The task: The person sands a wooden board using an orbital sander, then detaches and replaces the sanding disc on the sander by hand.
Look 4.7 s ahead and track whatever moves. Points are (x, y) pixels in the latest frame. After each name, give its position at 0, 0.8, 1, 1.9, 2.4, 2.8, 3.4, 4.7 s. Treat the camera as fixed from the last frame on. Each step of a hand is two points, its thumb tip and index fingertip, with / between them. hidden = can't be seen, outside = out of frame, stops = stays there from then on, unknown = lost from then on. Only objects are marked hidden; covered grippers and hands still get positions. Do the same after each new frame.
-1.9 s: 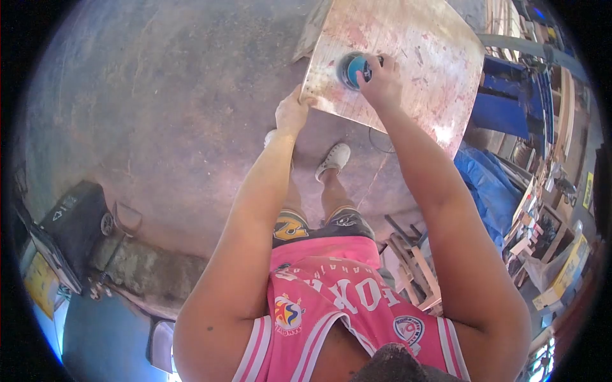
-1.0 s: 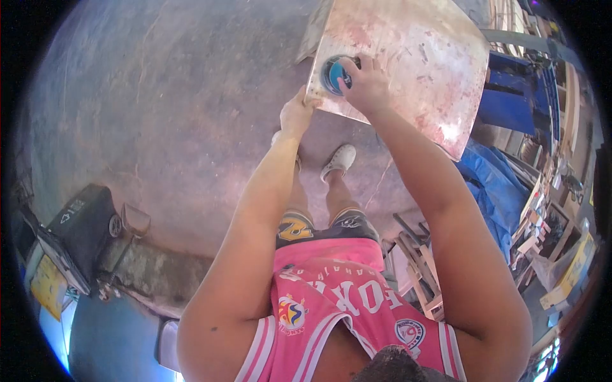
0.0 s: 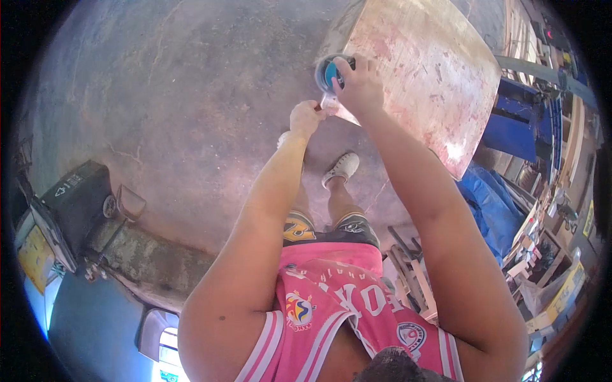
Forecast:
teal orbital sander: (336, 74) (336, 81) (336, 81) (339, 73) (340, 94) (390, 79) (421, 57) (411, 56)
left hand: (335, 112)/(320, 114) (333, 114)/(319, 115) (332, 112)/(318, 115) (333, 113)/(318, 114) (341, 107)/(331, 82) (383, 85)/(383, 66) (347, 76)/(326, 69) (339, 76)/(328, 71)
right hand: (335, 83)/(335, 65) (338, 87)/(338, 68) (336, 86)/(337, 68) (337, 76)/(339, 59) (336, 104)/(335, 90) (390, 82)/(392, 70) (423, 54)/(425, 41) (412, 53)/(417, 41)

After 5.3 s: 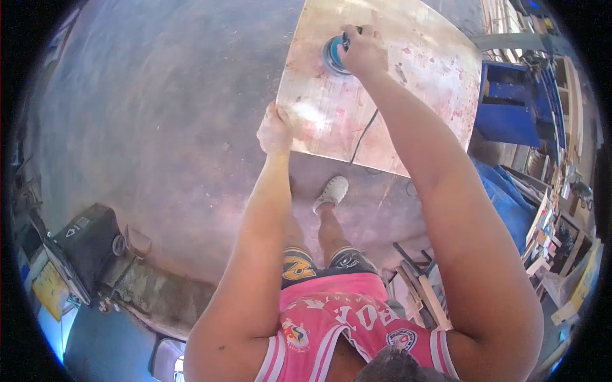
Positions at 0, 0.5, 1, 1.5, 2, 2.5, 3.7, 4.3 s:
teal orbital sander: (341, 52) (322, 59) (317, 56) (290, 76) (291, 85) (388, 78) (418, 51) (410, 60)
right hand: (341, 47)/(344, 32) (323, 56)/(324, 40) (315, 52)/(317, 34) (289, 80)/(285, 60) (291, 89)/(288, 70) (391, 71)/(399, 57) (420, 47)/(425, 36) (410, 57)/(415, 43)

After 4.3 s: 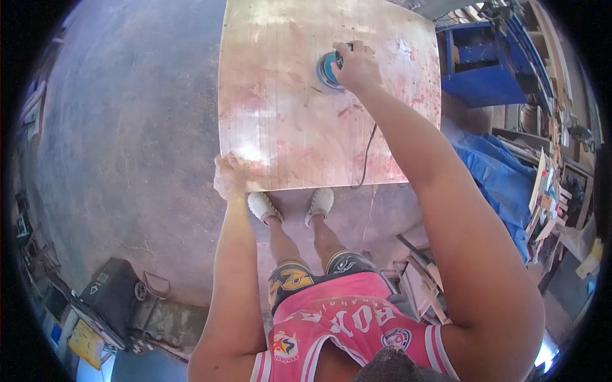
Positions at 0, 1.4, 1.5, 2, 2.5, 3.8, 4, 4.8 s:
teal orbital sander: (335, 68) (329, 77) (321, 70) (315, 70) (317, 80) (311, 79) (308, 84) (302, 72)
right hand: (334, 64)/(335, 47) (329, 71)/(330, 54) (320, 66)/(321, 49) (314, 65)/(314, 48) (316, 73)/(318, 55) (309, 76)/(311, 59) (308, 82)/(308, 65) (298, 69)/(299, 52)

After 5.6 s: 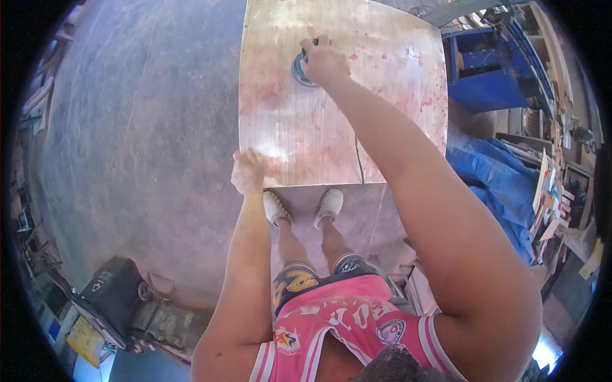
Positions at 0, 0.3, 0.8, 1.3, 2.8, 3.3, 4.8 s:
teal orbital sander: (308, 65) (320, 93) (320, 46) outside outside outside (308, 23)
left hand: (250, 150)/(242, 155) (250, 150)/(240, 154) (250, 151)/(242, 155) (255, 127)/(242, 127) (244, 79)/(239, 80) (244, 78)/(238, 81) (252, 75)/(237, 75)
right hand: (304, 62)/(305, 46) (320, 94)/(317, 79) (318, 41)/(318, 27) outside outside outside (307, 26)/(304, 15)

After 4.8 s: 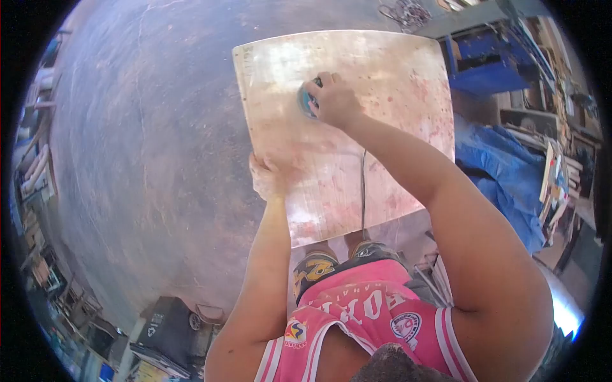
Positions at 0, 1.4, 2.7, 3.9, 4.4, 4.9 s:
teal orbital sander: (313, 97) (397, 84) (404, 84) (366, 90) (366, 99) (361, 102)
left hand: (268, 156)/(253, 154) (328, 142)/(315, 123) stops
right hand: (313, 103)/(305, 87) (397, 82)/(399, 69) (405, 83)/(408, 70) (366, 93)/(364, 79) (366, 102)/(363, 87) (361, 104)/(359, 90)

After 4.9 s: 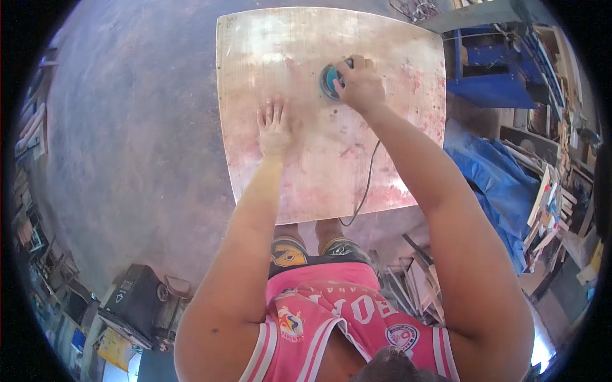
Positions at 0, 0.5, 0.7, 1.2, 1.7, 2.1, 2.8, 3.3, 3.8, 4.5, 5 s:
teal orbital sander: (337, 80) (340, 94) (338, 93) (346, 106) (337, 93) (336, 100) (309, 78) (304, 42) (314, 129) (397, 81) (355, 63)
left hand: (297, 119)/(286, 99) (297, 120)/(286, 100) (297, 120)/(285, 100) (300, 121)/(286, 100) (341, 99)/(333, 74) (341, 105)/(334, 82) (313, 82)/(300, 65) (312, 53)/(299, 32) (321, 139)/(309, 118) (294, 141)/(279, 119) (290, 140)/(275, 120)
right hand: (336, 82)/(336, 67) (339, 96)/(339, 81) (338, 97)/(337, 81) (346, 108)/(347, 92) (331, 96)/(331, 82) (332, 104)/(332, 91) (310, 79)/(304, 68) (302, 49)/(297, 34) (309, 142)/(305, 131) (401, 81)/(402, 69) (356, 61)/(354, 44)

